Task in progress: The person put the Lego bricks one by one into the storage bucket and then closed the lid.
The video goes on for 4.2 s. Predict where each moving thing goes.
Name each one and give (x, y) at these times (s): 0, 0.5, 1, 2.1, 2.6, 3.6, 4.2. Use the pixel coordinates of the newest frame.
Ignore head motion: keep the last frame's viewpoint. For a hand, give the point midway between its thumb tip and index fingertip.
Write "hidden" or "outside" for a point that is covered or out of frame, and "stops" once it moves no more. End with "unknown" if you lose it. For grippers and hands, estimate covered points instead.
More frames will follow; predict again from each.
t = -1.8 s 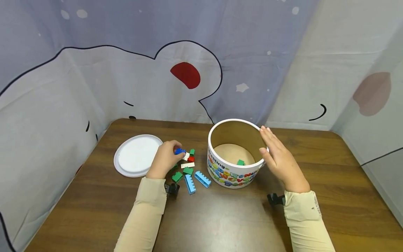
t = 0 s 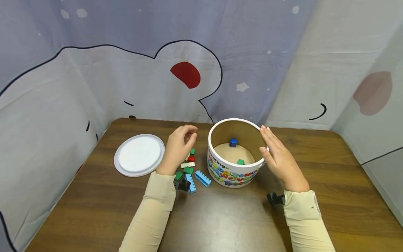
wide white Lego plate: hidden (184, 154) (184, 155) (186, 145) (197, 137) (234, 152) (234, 152)
left hand: (195, 132) (184, 150) (185, 154) (188, 144) (198, 138) (213, 131) (191, 140)

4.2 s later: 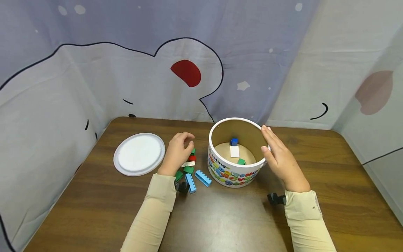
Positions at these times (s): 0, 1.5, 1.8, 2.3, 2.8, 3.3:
small green Lego brick: (193, 150) (193, 143) (195, 140) (201, 132) (214, 133) (231, 147)
left hand: (192, 140) (193, 143) (195, 139) (199, 133) (212, 134) (214, 128)

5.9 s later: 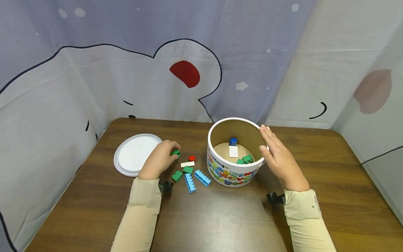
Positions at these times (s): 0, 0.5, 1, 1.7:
green rectangular Lego brick: (176, 153) (186, 147) (198, 143) (221, 134)
left hand: (178, 153) (189, 147) (200, 142) (221, 134)

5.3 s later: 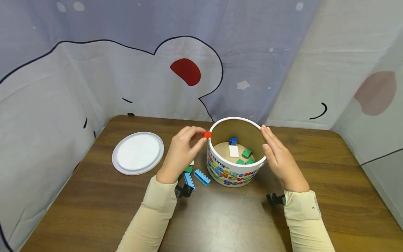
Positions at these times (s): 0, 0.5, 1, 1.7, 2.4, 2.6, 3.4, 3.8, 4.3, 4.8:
small red Lego brick: (207, 134) (222, 132) (226, 149) stops
narrow white Lego plate: (192, 163) (192, 163) (192, 163) (192, 163) (190, 163) (190, 162) (193, 155) (197, 151) (208, 140) (222, 130)
left hand: (204, 136) (218, 133) (206, 129) (191, 153) (189, 160) (189, 161) (193, 154) (196, 148) (206, 137) (219, 129)

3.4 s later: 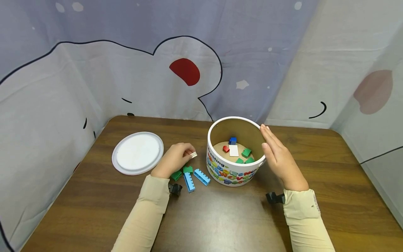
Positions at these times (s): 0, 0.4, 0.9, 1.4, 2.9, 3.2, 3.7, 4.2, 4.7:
narrow white Lego plate: (193, 155) (196, 151) (207, 140) (221, 129) hidden hidden hidden hidden hidden
green rectangular Lego brick: (176, 175) (176, 175) (176, 175) (176, 175) (176, 175) (178, 172) (178, 171) (180, 163) (186, 153)
left hand: (192, 153) (196, 147) (205, 137) (219, 129) (183, 167) (179, 174) (176, 173) (180, 161) (187, 152)

